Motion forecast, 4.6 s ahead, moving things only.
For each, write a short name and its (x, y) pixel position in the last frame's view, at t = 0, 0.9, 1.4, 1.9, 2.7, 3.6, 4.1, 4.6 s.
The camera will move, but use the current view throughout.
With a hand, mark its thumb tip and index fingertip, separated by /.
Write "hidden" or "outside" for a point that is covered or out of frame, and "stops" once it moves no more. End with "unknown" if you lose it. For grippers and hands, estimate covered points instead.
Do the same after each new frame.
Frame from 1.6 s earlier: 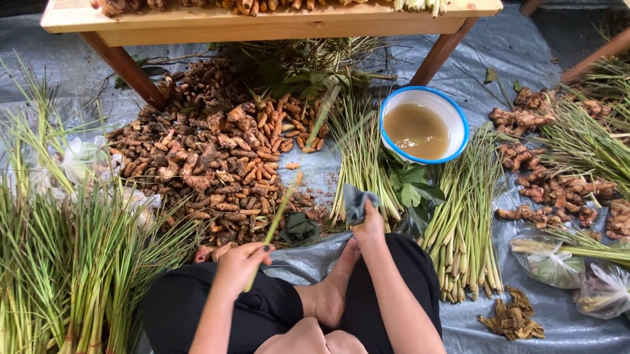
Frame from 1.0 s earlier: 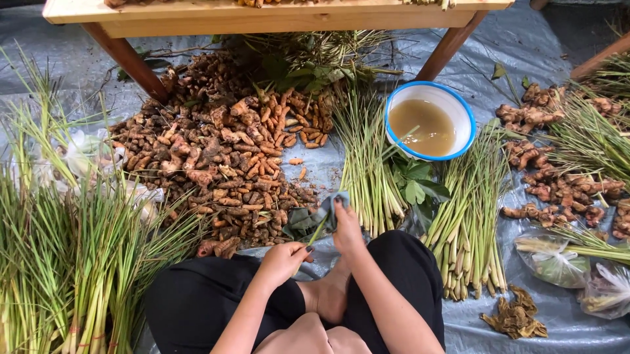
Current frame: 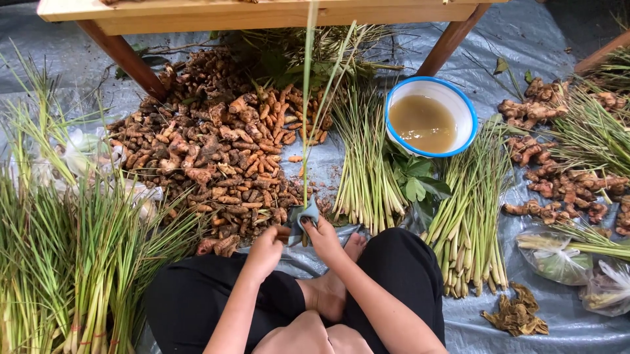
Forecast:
blue-grey cloth: (305, 216) (285, 230) (314, 211) (325, 207) (367, 197) (317, 209) (345, 200) (302, 221)
lemongrass stalk: (305, 148) (207, 163) (269, 152) (344, 188) (327, 218) (330, 178) (354, 188) (309, 148)
left hand: (285, 240)/(292, 233) (262, 214)/(272, 210) (279, 223)/(290, 230) (294, 254)/(301, 259) (220, 281)/(231, 289) (295, 243)/(302, 246) (308, 266)/(308, 275) (302, 242)/(303, 255)
right hand: (305, 219)/(303, 230) (288, 240)/(281, 228) (321, 204)/(318, 205) (330, 204)/(323, 201) (376, 189)/(372, 185) (327, 200)/(323, 203) (350, 196)/(345, 193) (308, 219)/(302, 222)

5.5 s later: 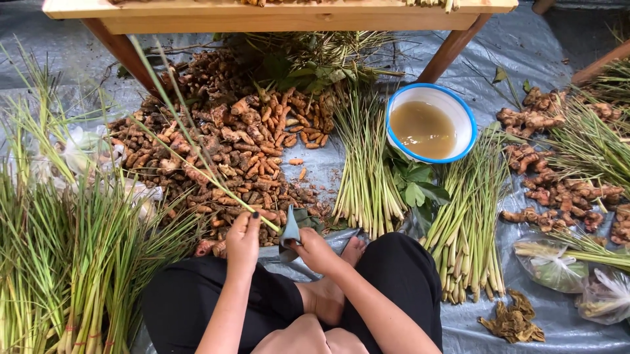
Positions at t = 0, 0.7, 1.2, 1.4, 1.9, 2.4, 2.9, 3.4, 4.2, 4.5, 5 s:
blue-grey cloth: (289, 233) (307, 221) (322, 215) (333, 212) (358, 203) (384, 202) (320, 213) (350, 205) (299, 223) (289, 233) (288, 238)
lemongrass stalk: (204, 169) (240, 153) (338, 200) (343, 203) (333, 221) (317, 227) (326, 180) (351, 200) (264, 153) (198, 173) (173, 172)
left hand: (256, 213)/(269, 214) (278, 220)/(286, 222) (297, 249)/(299, 249) (283, 257)/(285, 254) (245, 277)/(250, 285) (213, 286)/(217, 296) (290, 249)/(295, 250) (305, 266)/(307, 280) (287, 229)/(289, 221) (267, 221)/(275, 221) (252, 216)/(260, 214)
right hand: (289, 244)/(289, 242) (312, 218)/(306, 220) (326, 209)/(320, 208) (338, 206)/(332, 204) (366, 199)/(362, 196) (394, 197)/(388, 193) (333, 204)/(328, 206) (354, 199)/(353, 199) (295, 236)/(294, 236) (288, 246)/(284, 240) (290, 245)/(284, 239)

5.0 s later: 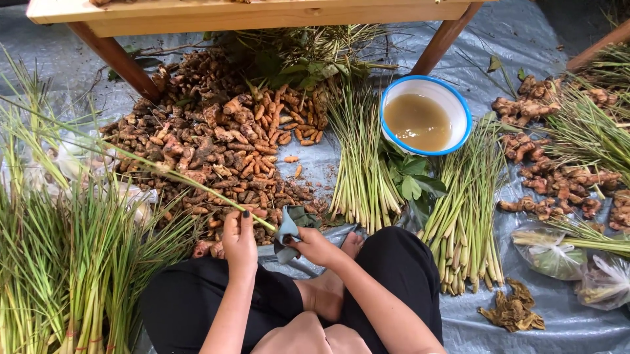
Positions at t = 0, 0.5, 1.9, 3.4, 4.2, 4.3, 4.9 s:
blue-grey cloth: (286, 233) (305, 217) (367, 195) (349, 196) (298, 220) (297, 221) (290, 232)
lemongrass stalk: (167, 171) (255, 153) (332, 215) (352, 185) (253, 152) (253, 156) (192, 169)
left hand: (248, 213)/(257, 210) (278, 223)/(287, 226) (246, 283)/(251, 291) (309, 269)/(312, 275) (285, 225)/(287, 218) (286, 225)/(289, 222) (254, 219)/(264, 220)
right hand: (289, 240)/(282, 235) (310, 211)/(309, 210) (373, 187)/(371, 184) (351, 189)/(350, 193) (297, 229)/(291, 227) (296, 234)/(288, 226) (291, 241)/(285, 235)

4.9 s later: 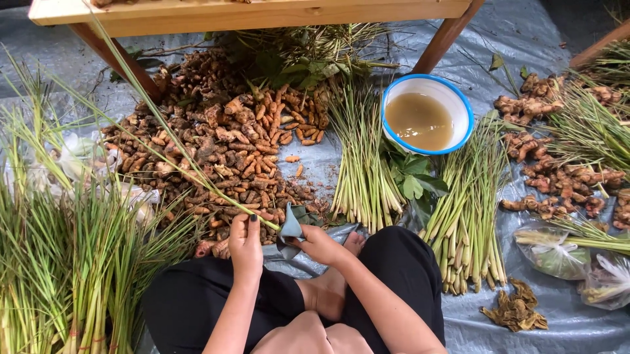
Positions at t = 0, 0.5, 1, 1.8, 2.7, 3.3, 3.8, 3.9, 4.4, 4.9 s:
blue-grey cloth: (289, 230) (302, 228) (310, 240) (373, 176) (430, 35) (386, 160) (392, 199) (395, 201) (400, 196) (388, 193)
lemongrass stalk: (192, 167) (188, 165) (253, 141) (415, 59) outside hidden hidden hidden hidden hidden
left hand: (254, 217)/(263, 219) (245, 207)/(254, 208) (282, 203)/(290, 204) (256, 209)/(256, 202) (267, 216)/(268, 212) (257, 198)/(255, 194) (258, 206)/(258, 204) (259, 209)/(260, 207) (322, 211)/(326, 208) (339, 204)/(335, 204)
right hand: (291, 239)/(284, 233) (306, 223)/(316, 236) (302, 241)/(294, 232) (381, 158)/(373, 155) (443, 3)/(433, 18) (396, 151)/(391, 147) (403, 200)/(398, 197) (406, 201)/(405, 198) (414, 190)/(407, 192) (396, 189)/(395, 187)

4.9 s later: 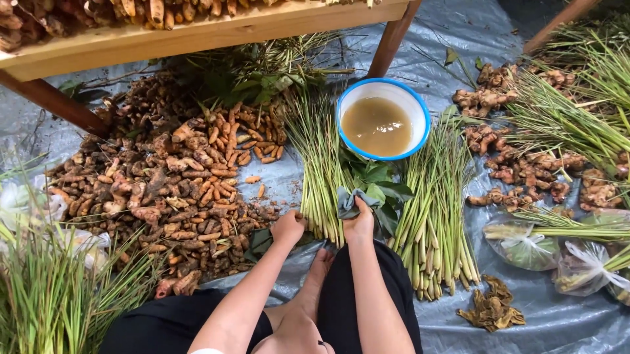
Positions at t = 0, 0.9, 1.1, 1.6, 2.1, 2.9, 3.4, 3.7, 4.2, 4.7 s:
blue-grey cloth: (351, 202) (288, 230) (303, 223) (331, 208) (358, 201) (303, 213) (306, 213) (274, 237) (259, 250) (262, 247)
thin lemongrass stalk: (306, 177) (303, 210) (306, 217) (290, 241) (220, 242) (306, 205) (309, 205) (273, 181) (173, 191) (151, 209)
left hand: (303, 219)/(300, 219) (258, 278)/(267, 282) (243, 294)/(254, 300) (187, 328)/(200, 332) (167, 317)/(181, 315) (283, 263)/(291, 265) (286, 270)/(295, 277) (278, 261)/(283, 264) (238, 248)/(248, 244) (219, 244)/(230, 239)
right hand: (358, 197)/(359, 195) (293, 221)/(285, 223) (305, 212)/(299, 212) (341, 196)/(335, 194) (372, 203)/(364, 200) (307, 206)/(307, 215) (311, 205)/(313, 213) (277, 229)/(281, 239) (253, 260)/(250, 266) (258, 260)/(255, 264)

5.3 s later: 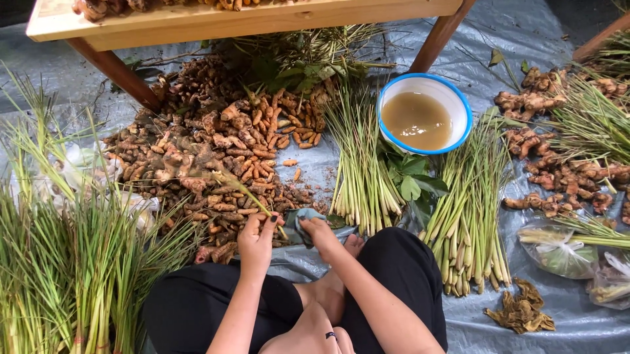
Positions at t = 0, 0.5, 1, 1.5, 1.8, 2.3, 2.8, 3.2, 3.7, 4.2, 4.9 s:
blue-grey cloth: (308, 222) (304, 217) (324, 206) (351, 194) (363, 193) (338, 199) (335, 198) (345, 195) (301, 217) (295, 221) (296, 220)
thin lemongrass stalk: (217, 176) (316, 167) (331, 200) (315, 221) (300, 229) (276, 184) (336, 191) (343, 191) (303, 165) (251, 152) (223, 159)
left hand: (274, 216)/(282, 224) (292, 234)/(295, 238) (278, 257)/(282, 266) (224, 282)/(233, 290) (204, 290)/(213, 298) (248, 256)/(257, 253) (303, 244)/(311, 252) (313, 263)/(316, 273) (302, 234)/(301, 249) (280, 217)/(285, 212) (276, 222)/(283, 220)
right hand: (302, 216)/(305, 228) (314, 206)/(315, 216) (327, 200)/(320, 201) (356, 187)/(351, 186) (375, 184)/(368, 182) (350, 193)/(343, 190) (341, 187)/(339, 193) (350, 186)/(348, 194) (305, 208)/(306, 219) (286, 232)/(292, 245) (292, 228)/(288, 235)

